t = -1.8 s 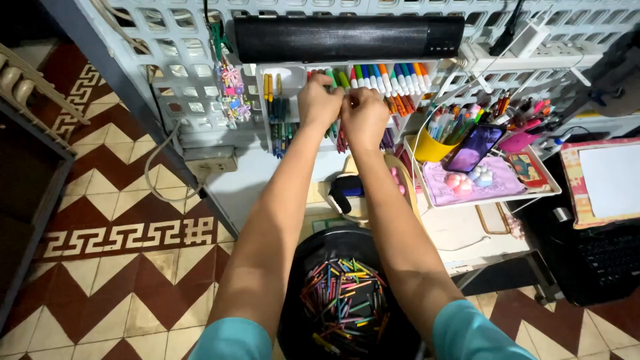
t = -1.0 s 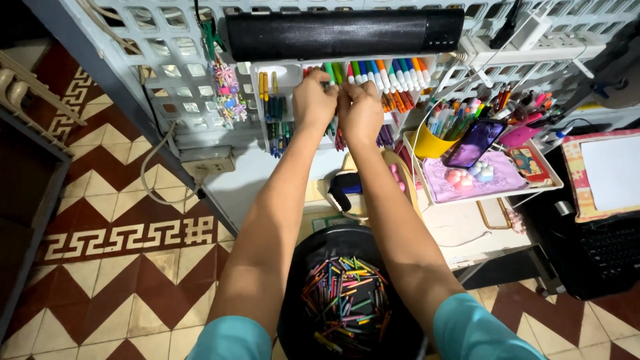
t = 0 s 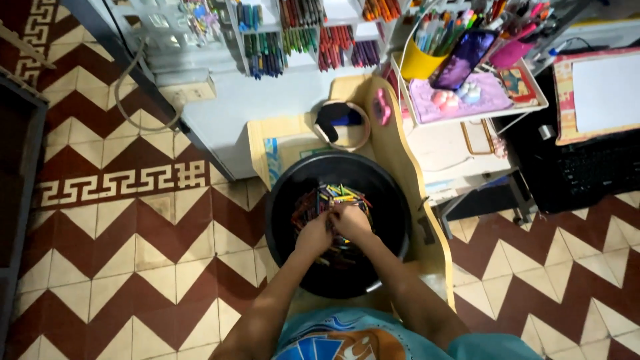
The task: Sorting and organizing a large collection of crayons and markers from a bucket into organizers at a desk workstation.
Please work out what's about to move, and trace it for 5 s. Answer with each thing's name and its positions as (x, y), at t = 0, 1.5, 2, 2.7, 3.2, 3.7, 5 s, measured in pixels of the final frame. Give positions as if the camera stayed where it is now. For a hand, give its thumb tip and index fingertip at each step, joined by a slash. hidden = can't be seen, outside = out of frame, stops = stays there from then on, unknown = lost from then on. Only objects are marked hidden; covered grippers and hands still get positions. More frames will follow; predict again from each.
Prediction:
handful of mixed crayons: hidden hidden hidden (356, 207) (361, 198) (362, 194) (355, 189)
left hand: (330, 227)/(329, 211) (316, 247)/(314, 245) (320, 247)/(319, 243) (348, 205)/(355, 196) (357, 183)/(373, 174) (361, 172)/(375, 171) (341, 180)/(351, 181)
right hand: (330, 215)/(332, 213) (340, 246)/(347, 241) (324, 256)/(334, 244) (355, 201)/(346, 201) (361, 192)/(357, 207) (360, 191)/(358, 206) (389, 155)/(376, 145)

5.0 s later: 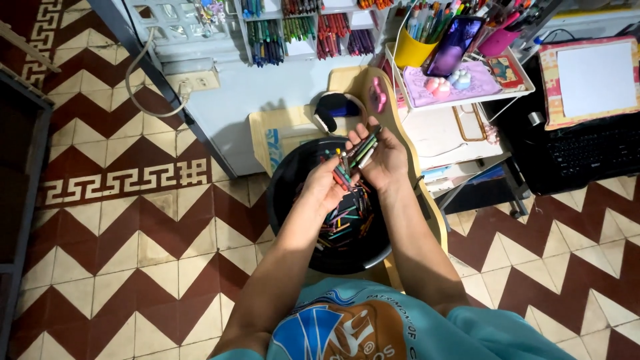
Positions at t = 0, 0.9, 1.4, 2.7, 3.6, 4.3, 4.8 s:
handful of mixed crayons: (351, 162) (353, 160) (353, 162) (327, 170) (294, 135) (293, 96) (287, 87)
gray crayon: (367, 141) (367, 137) (364, 138) (346, 131) (318, 101) (312, 24) (315, 13)
left hand: (338, 155)/(347, 156) (336, 153)/(343, 151) (340, 153)/(346, 155) (320, 150)/(334, 154) (283, 121)/(295, 117) (285, 83)/(294, 78) (285, 80)/(289, 70)
right hand: (383, 127)/(370, 118) (376, 129)/(365, 115) (369, 132)/(366, 119) (364, 121)/(354, 116) (324, 117)/(327, 112) (312, 29)/(313, 32) (306, 25)/(311, 23)

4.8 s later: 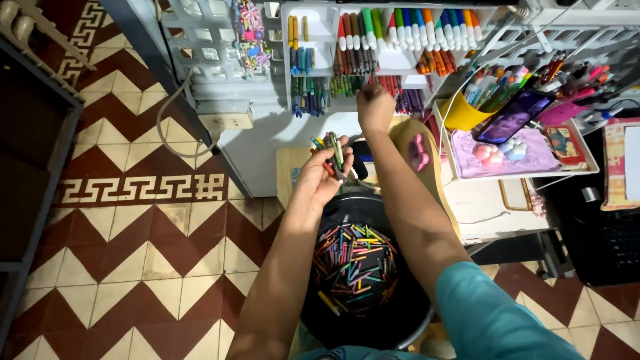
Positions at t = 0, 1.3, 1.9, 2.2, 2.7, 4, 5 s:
handful of mixed crayons: (332, 155) (337, 167) (351, 158) (352, 151) (347, 151) (335, 171) (327, 169)
white crayon: hidden (363, 152) (392, 85) (378, 68) (377, 62) hidden hidden
left hand: (332, 150)/(336, 138) (338, 153)/(335, 146) (346, 145)/(350, 136) (351, 144)/(351, 127) (348, 136)/(346, 126) (334, 158)/(329, 149) (327, 159)/(322, 149)
right hand: (359, 91)/(364, 90) (371, 159)/(374, 155) (395, 93)/(399, 91) (384, 74)/(387, 70) (383, 81)/(387, 80) (354, 117)/(356, 117) (351, 126)/(354, 123)

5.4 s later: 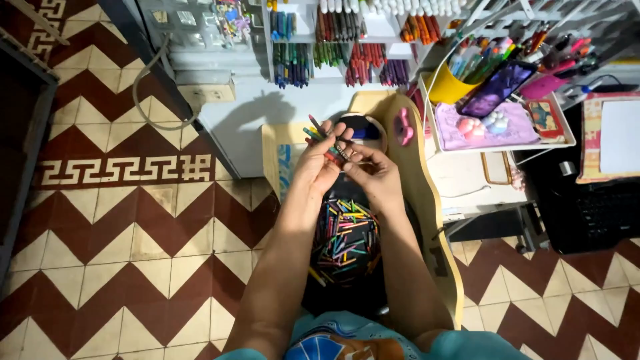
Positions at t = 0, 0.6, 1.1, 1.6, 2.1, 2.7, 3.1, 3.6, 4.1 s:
handful of mixed crayons: (328, 145) (332, 159) (337, 165) stops
gray wrapped crayon: hidden (352, 165) (365, 153) (363, 154) (363, 156) (362, 157) (364, 159) (368, 158) (369, 155)
left hand: (331, 136)/(330, 123) (329, 147)/(331, 137) (348, 158)/(346, 140) (350, 160)/(351, 142) (355, 162)/(357, 146) (357, 168)/(360, 147) (354, 165)/(351, 149) stops
right hand: (349, 163)/(352, 148) (367, 174)/(369, 168) (381, 169)/(376, 159) (376, 172)/(375, 163) (373, 174)/(374, 166) (375, 174)/(376, 166) (380, 174)/(380, 167) (384, 174)/(384, 164) (385, 171)/(384, 162)

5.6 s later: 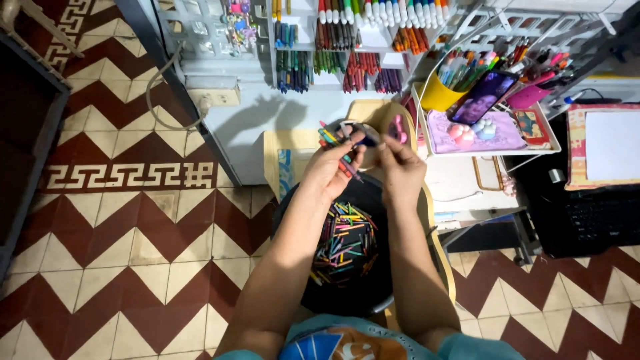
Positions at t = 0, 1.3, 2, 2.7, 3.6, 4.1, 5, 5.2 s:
handful of mixed crayons: (337, 149) (333, 125) (336, 171) (341, 177) (392, 190) (424, 195) (474, 166) (500, 158)
short dark crayon: hidden hidden (360, 163) (380, 170) (431, 195) (463, 194) (506, 160) hidden
left hand: (348, 141)/(349, 129) (343, 121)/(345, 112) (351, 172)/(358, 165) (360, 181)/(363, 169) (413, 199)/(412, 185) (439, 196)/(443, 192) (489, 166)/(492, 168) (512, 156)/(516, 158)
right hand: (381, 146)/(383, 138) (371, 56)/(377, 44) (368, 147)/(362, 148) (395, 168)/(386, 157) (439, 200)/(437, 195) (458, 207)/(457, 200) (511, 169)/(509, 163) (545, 146)/(546, 146)

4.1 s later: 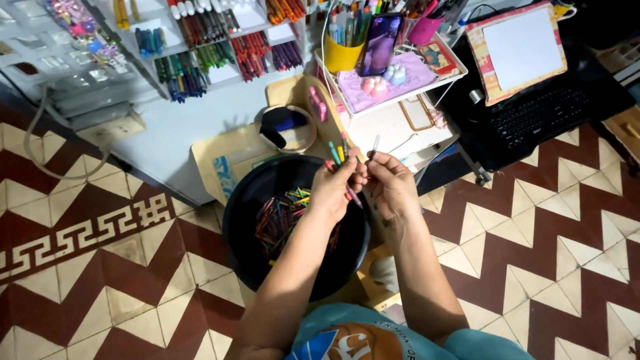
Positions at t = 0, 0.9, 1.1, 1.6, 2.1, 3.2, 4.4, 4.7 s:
handful of mixed crayons: (341, 162) (387, 117) (409, 101) (410, 91) (392, 88) (286, 144) (241, 149) (250, 141)
short dark crayon: (374, 148) (411, 101) hidden hidden hidden hidden hidden hidden
purple crayon: hidden hidden hidden hidden hidden (320, 143) (266, 150) (270, 116)
left hand: (353, 158)/(359, 153) (399, 112)/(404, 113) (418, 95)/(423, 96) (421, 90)/(425, 87) (401, 88)/(406, 83) (302, 138)/(310, 134) (257, 145)/(261, 143) (263, 139)/(268, 135)
right hand: (373, 163)/(371, 156) (417, 109)/(415, 103) (443, 77)/(443, 76) (459, 7)/(461, 5) (447, 12)/(441, 15) (342, 150)/(334, 143) (281, 159)/(277, 149) (286, 129)/(285, 123)

